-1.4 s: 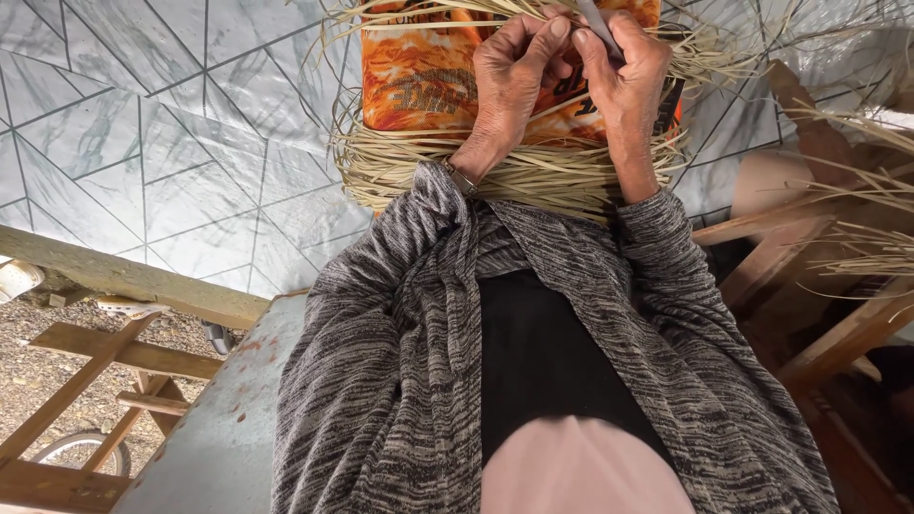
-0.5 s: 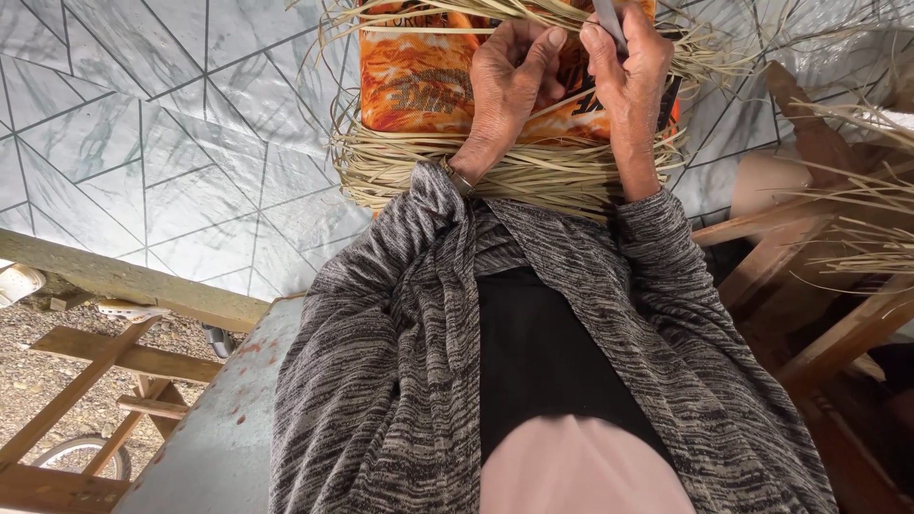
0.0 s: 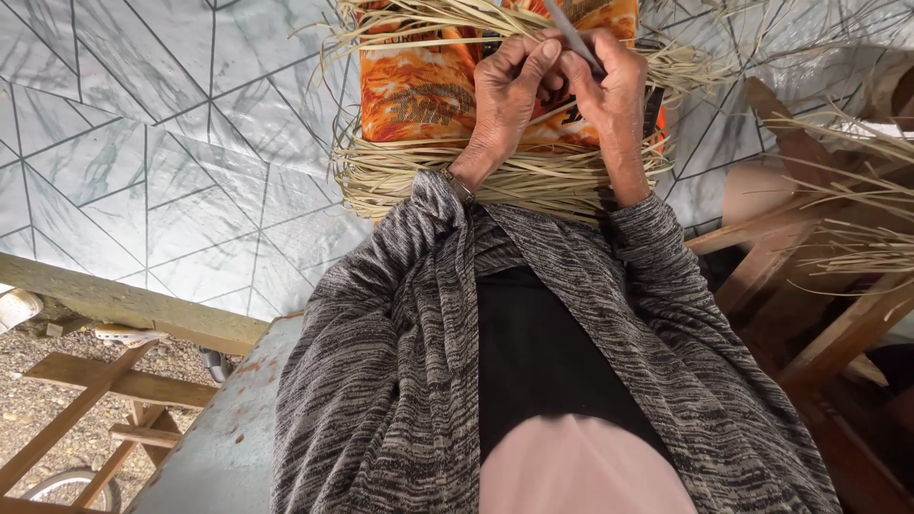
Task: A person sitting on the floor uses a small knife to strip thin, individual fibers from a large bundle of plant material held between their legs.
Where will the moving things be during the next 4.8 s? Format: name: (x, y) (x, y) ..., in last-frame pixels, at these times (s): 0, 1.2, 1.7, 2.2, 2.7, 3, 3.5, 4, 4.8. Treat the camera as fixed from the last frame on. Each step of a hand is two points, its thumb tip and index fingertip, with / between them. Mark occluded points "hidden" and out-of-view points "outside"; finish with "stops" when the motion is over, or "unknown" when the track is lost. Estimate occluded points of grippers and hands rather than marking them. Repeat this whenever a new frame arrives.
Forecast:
small knife with purple handle: (583, 51) (628, 39) (629, 40) (833, 57) (913, 38) (625, 102) (620, 73) (638, 72) (590, 84)
thin dried fiber strip: (560, 40) (444, 53) (556, 58) (722, 23) (703, 36) (535, 41) (598, 60) (605, 85) (593, 76)
left hand: (552, 53)/(558, 41) outside (549, 99)/(552, 106) (460, 68)/(485, 61) (440, 57)/(454, 59) (483, 69)/(504, 85) (508, 122)/(523, 135) (447, 122)/(465, 114) (537, 121)/(553, 134)
right hand: (557, 57)/(571, 57) (592, 48)/(592, 39) (579, 50)/(581, 41) outside outside (617, 107)/(596, 101) (596, 83)/(594, 87) (622, 75)/(603, 72) (590, 72)/(575, 120)

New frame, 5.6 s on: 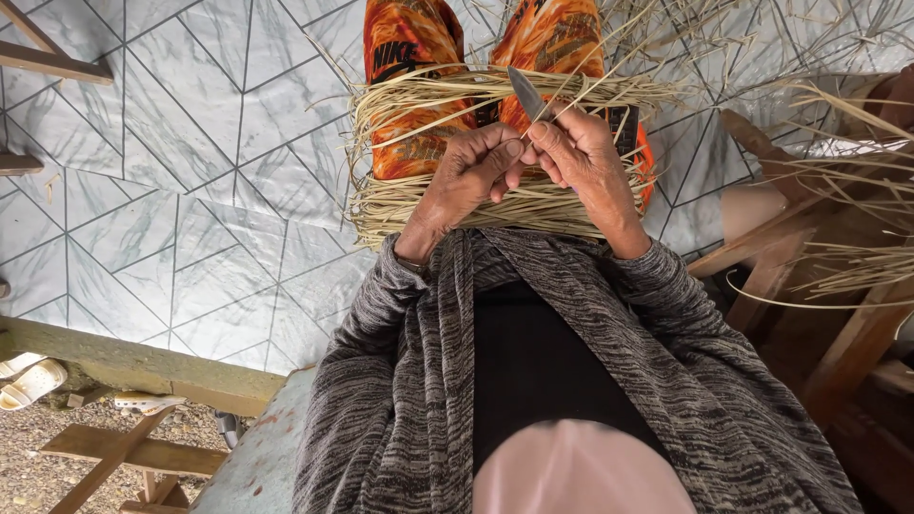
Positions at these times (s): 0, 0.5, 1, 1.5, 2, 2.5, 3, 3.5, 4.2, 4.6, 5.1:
small knife with purple handle: (543, 128) (525, 135) (537, 136) (539, 133) (602, 101) (575, 133) (598, 161) (605, 147) (571, 123) (570, 132) (578, 148)
thin dried fiber strip: (554, 111) (571, 117) (583, 119) (574, 121) (570, 124) (582, 115) (573, 99) (571, 101) (587, 117) (595, 129) (583, 159)
left hand: (514, 142)/(528, 157) (526, 141)/(535, 170) (541, 149)/(554, 168) (537, 152)/(545, 162) (522, 155)/(529, 162) (546, 136)/(558, 143) (532, 131)/(539, 135) (541, 133)/(547, 138) (544, 155)/(547, 143) (544, 158)/(543, 157) (545, 173)/(552, 181)
right hand: (539, 121)/(532, 141) (537, 142)/(521, 135) (540, 140)/(527, 137) (545, 144)/(533, 129) (597, 110)/(580, 98) (567, 129)/(560, 118) (597, 169)/(570, 182) (597, 153)/(589, 174) (561, 136)/(566, 158) (549, 135)/(559, 162) (571, 148)/(588, 184)

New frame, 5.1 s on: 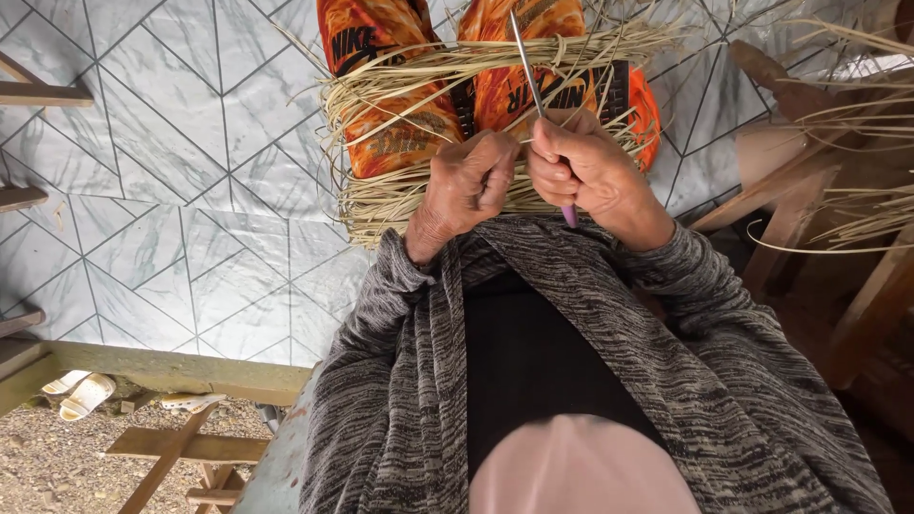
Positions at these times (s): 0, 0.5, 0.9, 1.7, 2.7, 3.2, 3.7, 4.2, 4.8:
small knife with purple handle: (544, 120) (620, 115) (567, 114) (574, 121) (774, 64) (912, 179) outside (562, 108) (532, 87)
thin dried fiber strip: (550, 131) (603, 136) (634, 80) (589, 126) (631, 71) (647, 51) (481, 37) (519, 31) (551, 80)
left hand: (511, 153)/(518, 161) (534, 157)/(534, 159) (555, 144)/(551, 148) (529, 147)/(540, 145) (431, 77)/(430, 84) (369, 19)/(366, 37) (392, 9)/(394, 18) (469, 84)/(474, 89) (512, 111)/(520, 109)
right hand: (536, 121)/(561, 158) (624, 121)/(635, 154) (556, 133)/(554, 149) (584, 122)/(593, 170) (783, 64)/(758, 103) outside (910, 93)/(877, 151) (556, 119)/(574, 149) (526, 92)/(540, 135)

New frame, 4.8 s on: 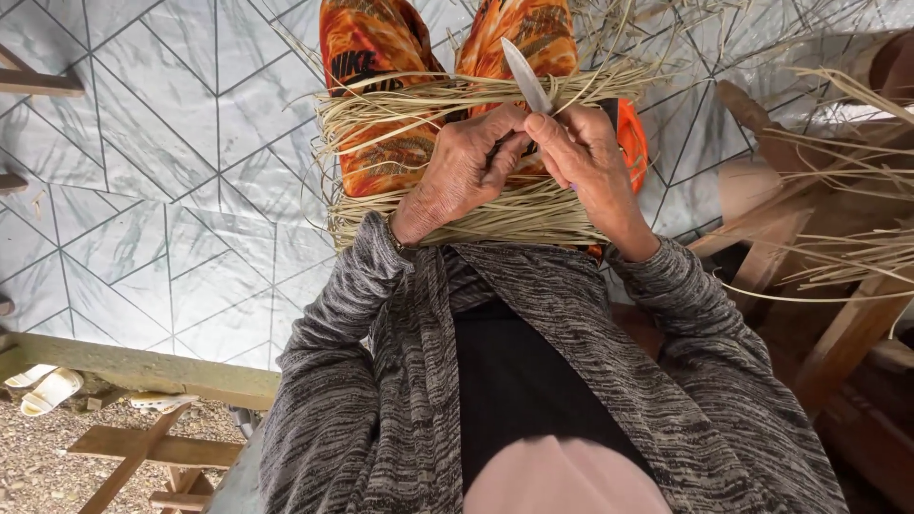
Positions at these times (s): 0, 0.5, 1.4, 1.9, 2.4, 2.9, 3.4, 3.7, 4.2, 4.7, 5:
small knife with purple handle: (544, 111) (575, 96) (540, 135) (555, 138) (540, 163) (545, 208) (612, 249) (637, 274) (606, 214) (642, 134) (650, 174)
thin dried fiber strip: (564, 106) (556, 124) (623, 65) (620, 44) (571, 69) (522, 184) (531, 159) (532, 159) outside (605, 60) (605, 67)
left hand: (524, 134)/(532, 132) (508, 153)/(518, 143) (516, 143)/(521, 154) (512, 158)/(513, 170) (501, 152)/(517, 149) (503, 176)/(507, 165) (428, 115)/(437, 100) (389, 104)/(400, 87) (414, 102)/(415, 123) (451, 144)/(450, 153) (447, 140)/(447, 146)
right hand: (539, 116)/(549, 158) (569, 104)/(569, 139) (544, 143)/(539, 165) (561, 130)/(532, 149) (536, 158)/(543, 177) (528, 204)/(541, 221) (629, 224)/(608, 246) (649, 247)/(634, 278) (592, 167)/(588, 187) (658, 103)/(620, 133) (670, 141)/(629, 172)

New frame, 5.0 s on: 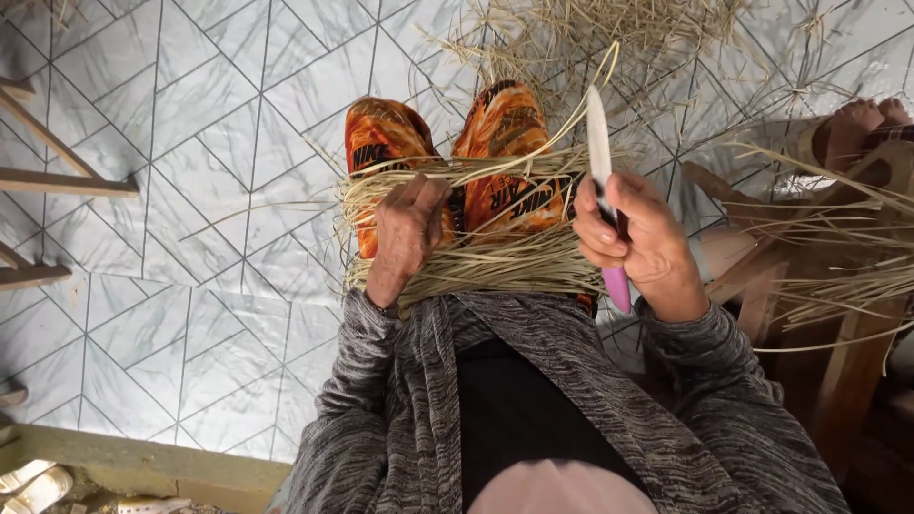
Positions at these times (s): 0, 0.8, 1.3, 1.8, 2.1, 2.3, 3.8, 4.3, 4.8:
small knife with purple handle: (607, 200) (603, 185) (606, 215) (619, 236) (497, 160) (492, 178) (532, 231) (535, 183) (551, 147)
thin dried fiber strip: (564, 128) (557, 147) (538, 165) (472, 168) (530, 133) (533, 116) (503, 192) (521, 183) (537, 154)
left hand: (449, 186)/(449, 191) (433, 194)/(441, 188) (407, 191)/(416, 182) (374, 164)/(386, 150) (481, 177)/(476, 155) (496, 190)/(487, 171) (523, 230)/(531, 178) (513, 194)/(505, 187) (518, 169)/(518, 202)
right hand: (617, 174)/(591, 201) (612, 156)/(593, 183) (626, 176)/(607, 232) (618, 177)/(603, 189) (497, 163)/(486, 155) (491, 165)/(483, 178) (540, 201)/(538, 230) (532, 223)/(534, 204) (531, 169)/(550, 121)

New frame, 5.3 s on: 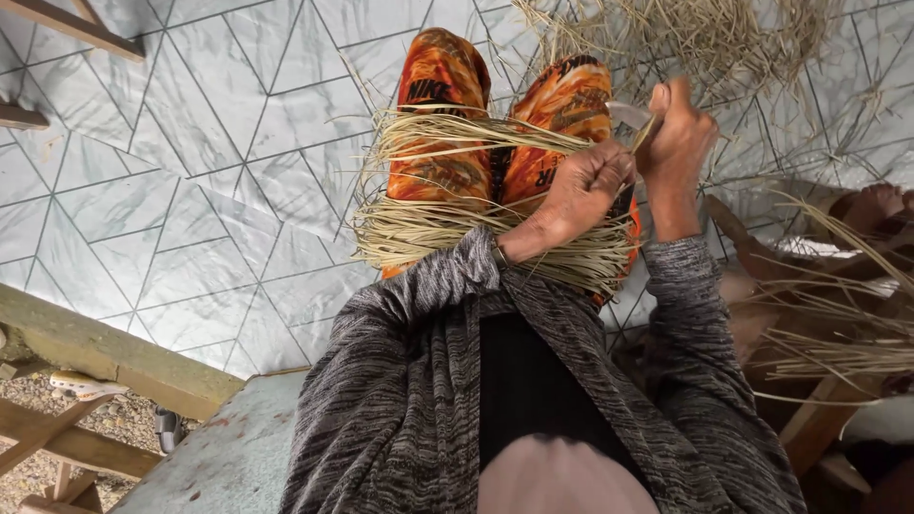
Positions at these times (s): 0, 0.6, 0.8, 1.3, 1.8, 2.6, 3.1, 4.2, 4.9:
small knife with purple handle: (650, 123) (637, 205) (569, 210) (589, 136) (583, 156) (584, 221) (583, 223) (621, 140) (743, 156)
thin dried fiber strip: (640, 138) (529, 67) (516, 67) (588, 124) (623, 147) (603, 171) (577, 188) (596, 161) (635, 166)
left hand: (619, 172)/(628, 183) (490, 37)/(503, 27) (449, 48)/(457, 31) (524, 105)/(520, 92) (539, 108)/(546, 116) (579, 170)/(605, 137) (575, 208)/(573, 193) (574, 180)/(561, 211) (594, 204)/(600, 211)
right hand: (658, 85)/(660, 103) (617, 204)/(609, 197) (569, 216)/(555, 227) (569, 138)/(573, 139) (589, 150)/(571, 197) (600, 196)/(597, 241) (600, 184)/(576, 231) (628, 146)/(630, 154) (724, 161)/(730, 183)

